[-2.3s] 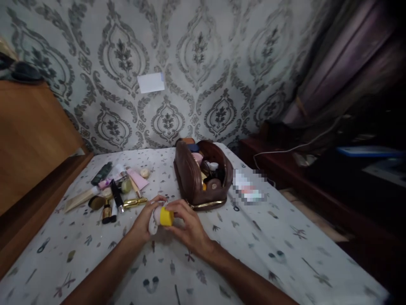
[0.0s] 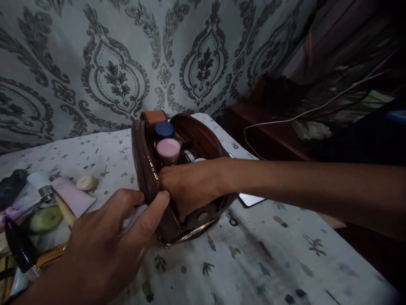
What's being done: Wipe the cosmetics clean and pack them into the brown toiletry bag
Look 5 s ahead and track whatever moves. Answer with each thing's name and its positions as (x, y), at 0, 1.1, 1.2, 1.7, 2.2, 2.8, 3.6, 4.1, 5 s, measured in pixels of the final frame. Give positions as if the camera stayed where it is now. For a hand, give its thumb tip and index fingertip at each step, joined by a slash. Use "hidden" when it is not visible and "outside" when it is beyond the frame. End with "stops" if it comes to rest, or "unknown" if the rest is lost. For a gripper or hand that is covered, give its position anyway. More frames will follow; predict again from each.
white wipe: (132, 218) (133, 217) (134, 217) (127, 220) (127, 271) outside outside outside outside
green jar with dark green lid: (46, 219) (46, 219) (46, 219) (46, 219) (46, 219) (46, 219) (46, 219) (46, 219) (56, 282)
brown toiletry bag: (184, 178) (184, 180) (184, 180) (181, 182) (184, 184) (173, 192) stops
left hand: (135, 219)/(162, 196) (139, 218)/(164, 193) (141, 218)/(166, 193) (138, 221)/(164, 194) (127, 255)/(150, 220) outside/(90, 296) (72, 304)/outside (17, 266)/(33, 240) outside/(26, 281)
right hand: (176, 219)/(174, 212) (172, 195)/(173, 206) (173, 193)/(174, 200) (194, 210)/(202, 225) (200, 242)/(185, 237) unknown

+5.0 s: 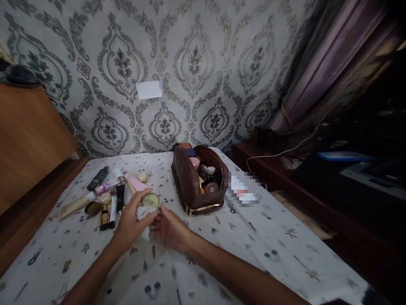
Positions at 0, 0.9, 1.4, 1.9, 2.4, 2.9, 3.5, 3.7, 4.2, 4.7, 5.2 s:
white wipe: (146, 214) (148, 232) (145, 233) (152, 220) (143, 249) (145, 223) (153, 224) (150, 223) (154, 232) (154, 235) (207, 211)
green jar with dark green lid: (150, 202) (155, 223) (156, 224) (157, 226) (153, 223) (154, 218) (162, 220) (157, 217) (164, 213) (172, 208) (215, 164)
left hand: (151, 207)/(150, 191) (146, 210)/(152, 215) (148, 212)/(154, 211) (154, 218)/(160, 212) (145, 214)/(155, 212) (158, 223)/(156, 210) (160, 228)/(160, 209) (158, 223)/(158, 207) (158, 233)/(168, 223) (151, 220)/(159, 208) (212, 205)/(210, 188)
right hand: (160, 203)/(150, 210) (155, 226)/(154, 220) (150, 233)/(153, 214) (152, 238)/(154, 218) (153, 233)/(156, 218) (161, 215)/(161, 226) (159, 220)/(156, 209) (160, 222)/(154, 213) (153, 241)/(156, 217) (179, 205)/(172, 207) (216, 163)/(214, 155)

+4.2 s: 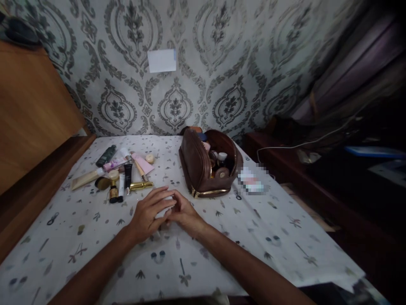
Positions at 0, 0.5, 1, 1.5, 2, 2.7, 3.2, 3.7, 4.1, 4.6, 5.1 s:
white wipe: (164, 208) (164, 210) (218, 194) (217, 203) (217, 204) (215, 206) (215, 206) (209, 202) (194, 207) (173, 197) (152, 189)
green jar with dark green lid: (174, 191) (183, 187) (235, 146) (229, 152) (231, 146) (223, 166) (217, 170) (219, 167) stops
left hand: (168, 209)/(177, 202) (162, 197)/(170, 186) (225, 188)/(222, 173) (215, 203)/(223, 182) (217, 204)/(223, 181) (214, 206)/(220, 184) (215, 206)/(222, 182) (214, 200)/(221, 183) (201, 185)/(203, 187) (171, 202)/(176, 190) (156, 185)/(154, 195)
right hand: (163, 216)/(165, 195) (192, 185)/(183, 187) (237, 144)/(234, 137) (226, 157)/(224, 144) (230, 151)/(228, 140) (224, 171)/(217, 163) (220, 174)/(218, 167) (238, 157)/(237, 162) (195, 223)/(195, 224) (173, 197)/(174, 198) (156, 167)/(155, 166)

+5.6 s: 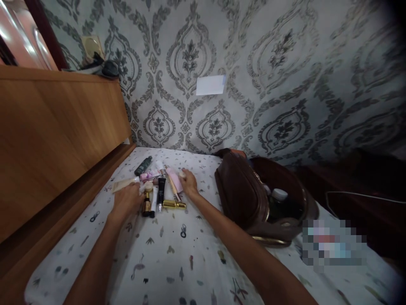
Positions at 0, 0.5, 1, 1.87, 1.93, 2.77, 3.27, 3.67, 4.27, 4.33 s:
white wipe: (162, 198) (142, 183) (171, 205) (196, 224) (199, 226) (193, 225) (180, 224) (190, 231) (191, 236) (193, 237)
amber jar with black lid: (150, 195) (164, 196) (182, 197) (207, 219) (206, 219) (199, 210) (189, 218) (196, 211) (191, 220) (194, 222)
small cream jar: (183, 175) (171, 192) hidden hidden hidden (169, 196) stops
left hand: (140, 192)/(139, 192) (145, 183)/(141, 184) (179, 204)/(177, 199) (204, 215)/(205, 210) (208, 219)/(206, 216) (197, 210)/(200, 207) (192, 203)/(189, 207) (195, 212)/(194, 208) (200, 229)/(192, 211) (201, 232)/(193, 212)
right hand: (182, 178)/(181, 171) (168, 195)/(169, 186) (189, 197)/(184, 194) (195, 228)/(195, 213) (193, 229)/(194, 217) (197, 219)/(198, 203) (194, 236)/(195, 214) (197, 224)/(202, 210) (219, 220)/(208, 231) (223, 224)/(211, 233)

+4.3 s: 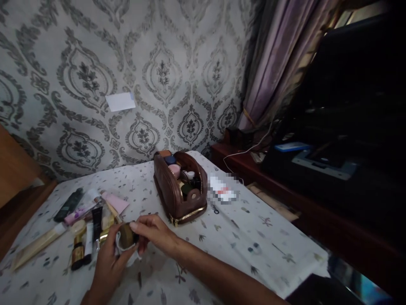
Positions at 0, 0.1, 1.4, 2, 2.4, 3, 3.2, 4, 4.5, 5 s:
white wipe: (127, 252) (129, 252) (166, 250) (180, 233) (189, 222) (185, 218) (185, 219) (185, 218) hidden hidden
amber jar with black lid: (127, 236) (131, 236) (168, 230) (170, 231) (212, 200) (185, 165) (181, 166) (187, 174) (183, 165) (183, 163)
left hand: (134, 239)/(126, 226) (135, 241)/(127, 226) (165, 247)/(167, 244) (163, 245)/(167, 241) (190, 221)/(186, 196) (189, 223)/(193, 199) (187, 224)/(192, 200) (183, 222)/(190, 199) (168, 219)/(182, 207) (168, 211)/(183, 197)
right hand: (131, 223)/(135, 237) (132, 226)/(137, 237) (169, 235)/(166, 223) (172, 239)/(171, 225) (213, 208)/(212, 193) (186, 170)/(185, 162) (181, 169)/(181, 163) (188, 179)/(184, 172) (182, 168)/(183, 163) (182, 189)/(181, 186)

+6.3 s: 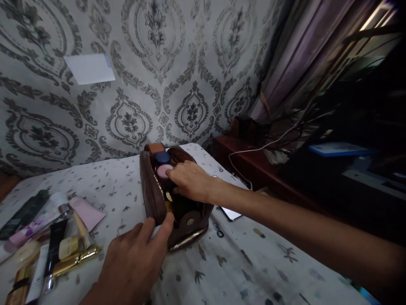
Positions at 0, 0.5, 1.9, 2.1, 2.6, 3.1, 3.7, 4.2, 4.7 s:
white wipe: hidden hidden (157, 234) (149, 239) (126, 256) (99, 277) (67, 279) (22, 282) hidden
left hand: (153, 233)/(168, 214) (151, 234)/(169, 214) (149, 239)/(169, 215) (151, 239)/(170, 215) (149, 253)/(165, 224) (103, 278)/(113, 256) (64, 275)/(79, 251) (9, 262)/(27, 240) (62, 256)/(70, 244)
right hand: (175, 187)/(170, 178) (176, 181)/(177, 177) (184, 191)/(181, 195) (187, 194)/(180, 201) (193, 177)/(174, 182) (148, 301)/outside (79, 290)/(75, 290) (84, 293)/(74, 303) (90, 293)/outside

